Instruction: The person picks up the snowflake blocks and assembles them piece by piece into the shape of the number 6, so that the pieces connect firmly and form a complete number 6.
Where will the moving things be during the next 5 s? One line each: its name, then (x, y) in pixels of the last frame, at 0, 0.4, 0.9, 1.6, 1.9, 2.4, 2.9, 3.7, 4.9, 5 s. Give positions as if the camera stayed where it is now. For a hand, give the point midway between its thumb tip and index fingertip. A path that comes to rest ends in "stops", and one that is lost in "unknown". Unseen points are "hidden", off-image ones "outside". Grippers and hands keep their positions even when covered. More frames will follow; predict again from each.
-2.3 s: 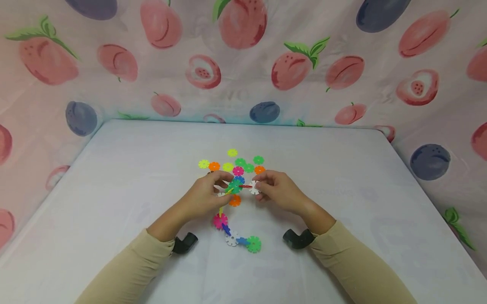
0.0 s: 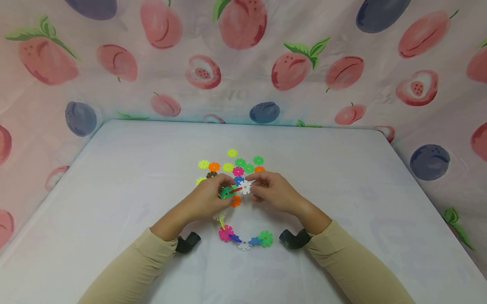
white snowflake block: (245, 187) (247, 188) (248, 189) (233, 187) stops
blue snowflake block: (239, 180) (239, 180) (239, 180) (239, 180) (239, 180) (250, 189) (259, 190) (246, 189) stops
right hand: (249, 185) (249, 186) (246, 189) (250, 185) (244, 188) (250, 189) (254, 195) (248, 191) stops

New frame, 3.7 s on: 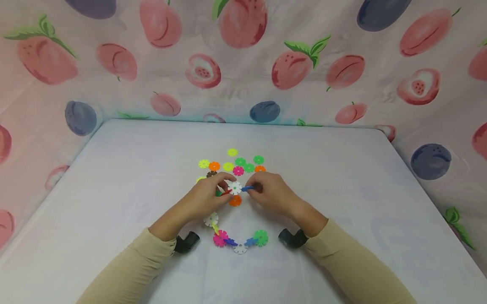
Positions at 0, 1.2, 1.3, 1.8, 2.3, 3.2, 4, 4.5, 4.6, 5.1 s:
multicolored snowflake block chain: (221, 238) (224, 239) (224, 239) (226, 238) (227, 238) (229, 239) stops
white snowflake block: (235, 187) (236, 188) (236, 188) (236, 187) (235, 186) (232, 187) (224, 189) (216, 191) (217, 190) (220, 193)
blue snowflake block: (247, 188) (245, 189) (245, 189) (245, 188) (244, 187) (242, 187) (234, 188) (225, 189) (226, 189) (230, 190)
orange snowflake block: (235, 201) (235, 201) (235, 201) (235, 201) (235, 201) (235, 201) (235, 201) (237, 198) (244, 196) (250, 197)
left hand: (236, 189) (237, 189) (238, 189) (238, 188) (238, 188) (236, 188) (230, 191) (222, 192) (223, 193) (228, 194)
right hand: (249, 191) (246, 191) (245, 191) (246, 191) (246, 189) (247, 188) (248, 187) (242, 202) (246, 198) (250, 196)

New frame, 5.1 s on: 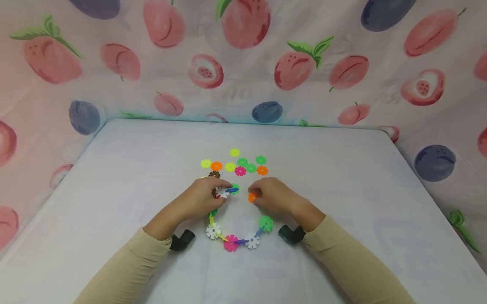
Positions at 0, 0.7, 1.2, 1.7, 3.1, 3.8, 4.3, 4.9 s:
multicolored snowflake block chain: (231, 242) (233, 244) (233, 244) (236, 244) (240, 247) (250, 243) stops
orange snowflake block: (252, 197) (252, 191) (248, 190) (248, 189) (249, 190) (240, 190) (236, 190) (236, 190)
left hand: (230, 194) (234, 195) (235, 194) (236, 195) (238, 196) (241, 189) (237, 191) (237, 191)
right hand: (252, 196) (254, 189) (250, 186) (249, 187) (251, 190) (248, 189) (265, 178) (266, 178)

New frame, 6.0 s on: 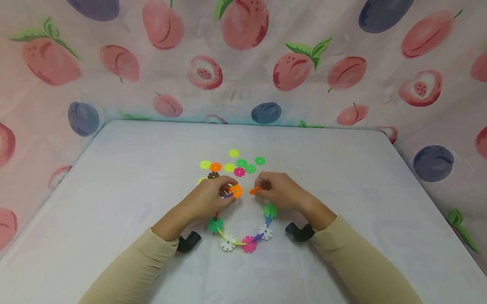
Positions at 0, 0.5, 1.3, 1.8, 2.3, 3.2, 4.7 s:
multicolored snowflake block chain: (249, 244) (250, 244) (246, 244) (242, 242) (235, 241) stops
blue snowflake block: (228, 196) (228, 195) (227, 196) (213, 197) (214, 197) (216, 196) hidden
orange snowflake block: (237, 192) (237, 190) (236, 191) (221, 193) (217, 192) (224, 191) (219, 188)
orange snowflake block: (256, 191) (248, 190) (244, 191) (231, 193) (228, 192) (234, 191) (232, 189)
green snowflake block: hidden hidden hidden (233, 189) (248, 187) (254, 191) (243, 190)
left hand: (238, 192) (239, 192) (238, 192) (224, 194) (221, 193) (229, 192) (235, 193)
right hand: (257, 193) (249, 193) (245, 192) (239, 192) (250, 185) (255, 191) (244, 186)

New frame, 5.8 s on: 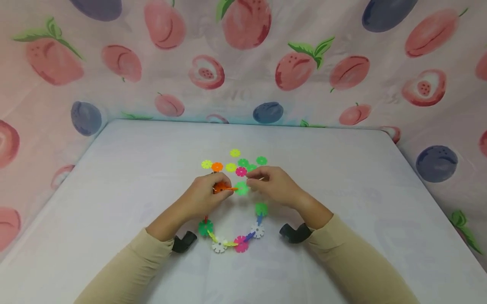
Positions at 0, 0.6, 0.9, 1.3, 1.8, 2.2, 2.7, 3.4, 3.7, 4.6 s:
green snowflake block: (262, 160) (262, 160) (262, 160) (262, 162) (263, 169) (265, 176) (257, 183) (246, 187) stops
right hand: (248, 182) (264, 168) (264, 167) (262, 166) (265, 167) (266, 175) (260, 186) (249, 191) stops

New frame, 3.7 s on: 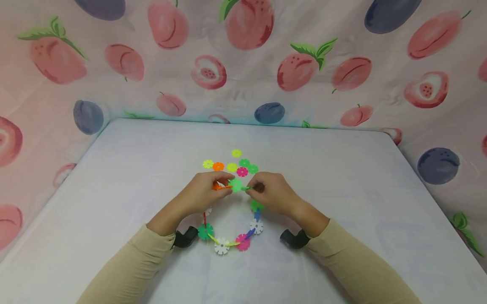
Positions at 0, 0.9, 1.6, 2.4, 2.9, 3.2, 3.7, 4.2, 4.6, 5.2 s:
multicolored snowflake block chain: (243, 242) (246, 242) (247, 241) (258, 211) stops
white snowflake block: (208, 211) hidden (208, 213) hidden hidden hidden hidden (215, 202) stops
orange snowflake block: (226, 187) (228, 189) (224, 187) (219, 179) (217, 182) (217, 183) (219, 185) (221, 190) stops
green snowflake block: (236, 185) (238, 185) (234, 183) (234, 173) (232, 174) (230, 176) (231, 179) (233, 181) stops
green snowflake block: (247, 187) (246, 188) (244, 187) (247, 174) (243, 177) (242, 180) (242, 182) stops
left hand: (235, 186) (237, 186) (233, 184) (234, 174) (232, 177) (232, 179) stops
right hand: (249, 192) (247, 191) (260, 190) (263, 175) (259, 176) (260, 178) (258, 181) stops

